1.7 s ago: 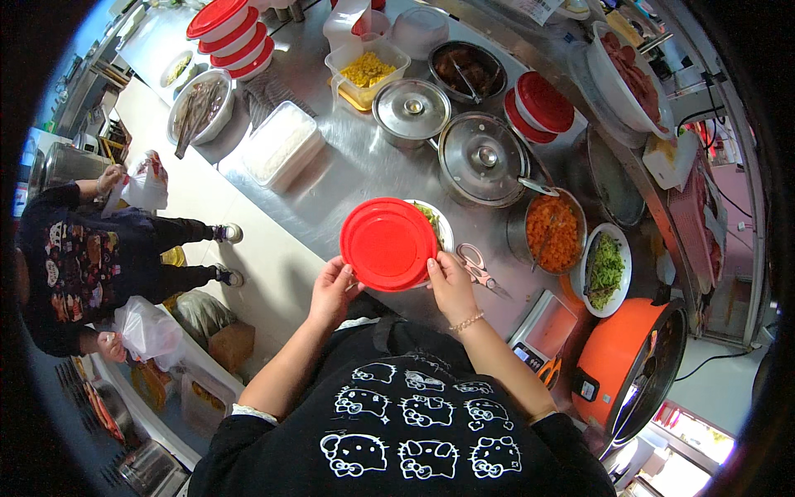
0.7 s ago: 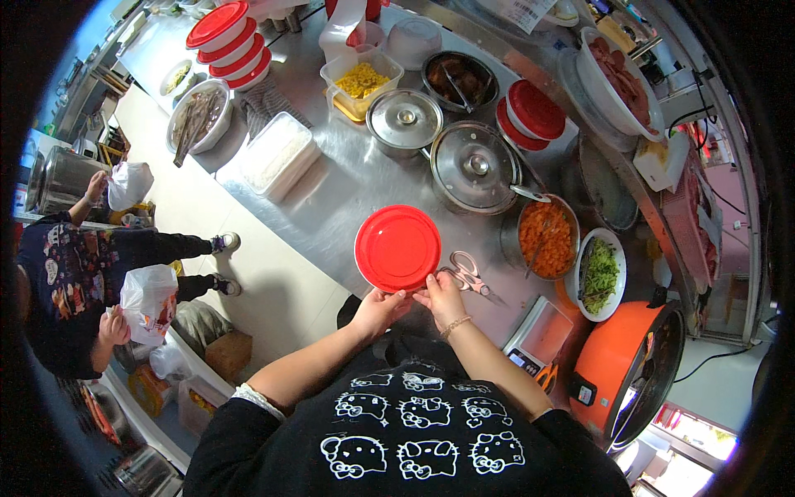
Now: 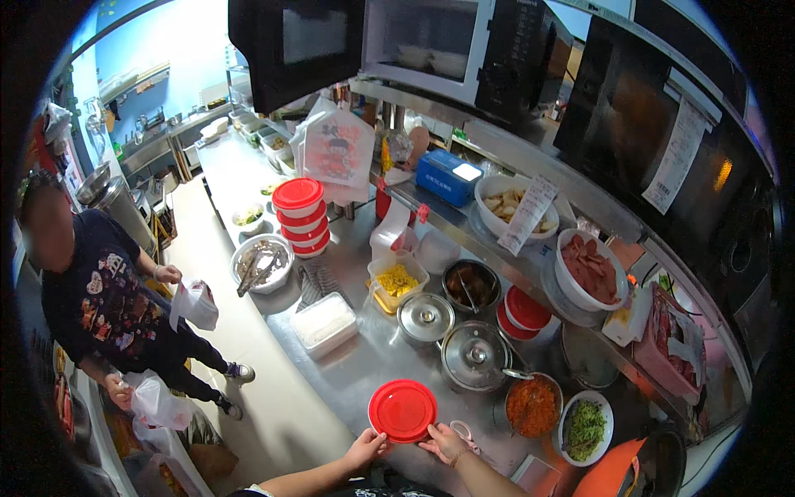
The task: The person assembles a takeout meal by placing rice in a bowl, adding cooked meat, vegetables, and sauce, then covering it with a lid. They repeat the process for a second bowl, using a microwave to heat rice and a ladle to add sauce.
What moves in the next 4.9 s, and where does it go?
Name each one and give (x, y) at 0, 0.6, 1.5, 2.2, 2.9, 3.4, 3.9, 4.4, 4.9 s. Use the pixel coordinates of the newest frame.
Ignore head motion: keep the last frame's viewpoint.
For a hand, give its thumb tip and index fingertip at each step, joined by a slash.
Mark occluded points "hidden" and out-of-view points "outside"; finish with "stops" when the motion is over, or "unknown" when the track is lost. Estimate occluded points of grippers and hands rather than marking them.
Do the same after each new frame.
clear rectangular rice container: (448, 62) (448, 62) (448, 62) (457, 74) (331, 210) (326, 325) (321, 313) stops
clear rectangular rice container: (414, 56) (414, 56) (414, 56) (414, 56) (414, 56) (414, 56) (420, 58) (405, 58) (331, 281)
left hand: (386, 436)/(390, 438) (396, 436)/(398, 432) (327, 306)/(322, 348) (295, 260)/(299, 284) (299, 219)/(324, 219) (316, 322)/(320, 315) (317, 303)/(326, 295) (309, 276)/(319, 269) (313, 265)/(336, 262)
right hand: (429, 426)/(425, 427) (408, 435)/(405, 431) (443, 208)/(458, 173) (464, 87)/(471, 86) (346, 237)/(366, 222) (336, 333)/(358, 335) (440, 53)/(448, 68) (427, 51)/(434, 63) (325, 302)/(349, 306)

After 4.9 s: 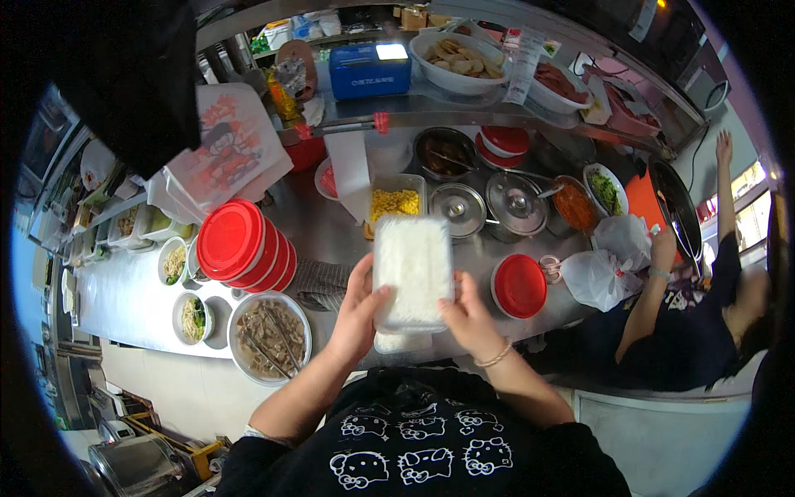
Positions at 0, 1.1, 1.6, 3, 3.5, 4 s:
red round lid: (520, 286) (515, 289) outside hidden outside outside
white takeout bowl of food: (509, 287) (504, 295) outside hidden outside outside
clear rectangular rice container: (412, 273) (391, 301) stops
left hand: (383, 283)/(377, 252) (362, 308)/(362, 294) (372, 309)/(372, 294) (368, 310)/(364, 294) (367, 306)/(368, 289) (368, 306)/(369, 289)
right hand: (433, 296)/(442, 273) (539, 303)/(532, 298) outside outside outside outside

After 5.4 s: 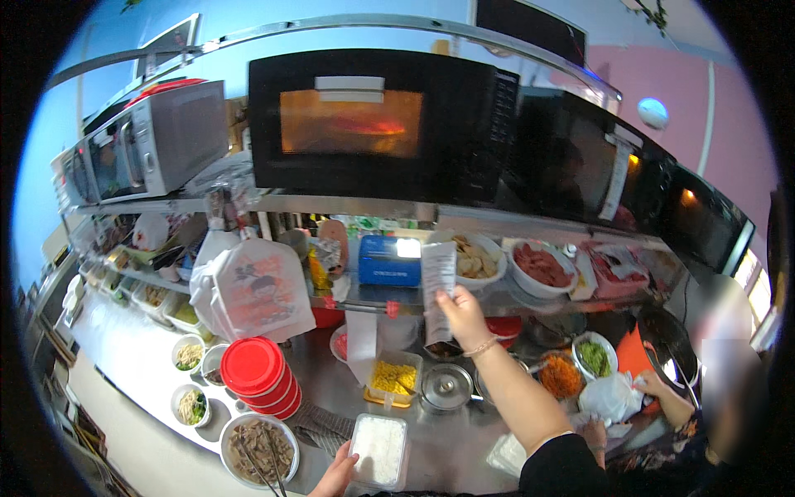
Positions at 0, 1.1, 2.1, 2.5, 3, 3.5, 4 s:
clear rectangular rice container: (378, 451) (383, 450) (390, 459) (397, 458) (378, 470) outside (141, 434)
white paper order receipt: (439, 290) (326, 186) (326, 186) (326, 186) (326, 186) hidden hidden
left hand: (358, 455)/(353, 442) (359, 456)/(355, 443) (342, 442)/(356, 441) (363, 441)/(386, 440) (335, 469)/(352, 461) outside (129, 434)/(136, 432)
right hand: (442, 286)/(436, 283) (423, 314)/(416, 296) (430, 451)/(414, 455) (409, 444)/(382, 447) (381, 454)/(363, 467) (210, 486)/outside (143, 424)/(138, 429)

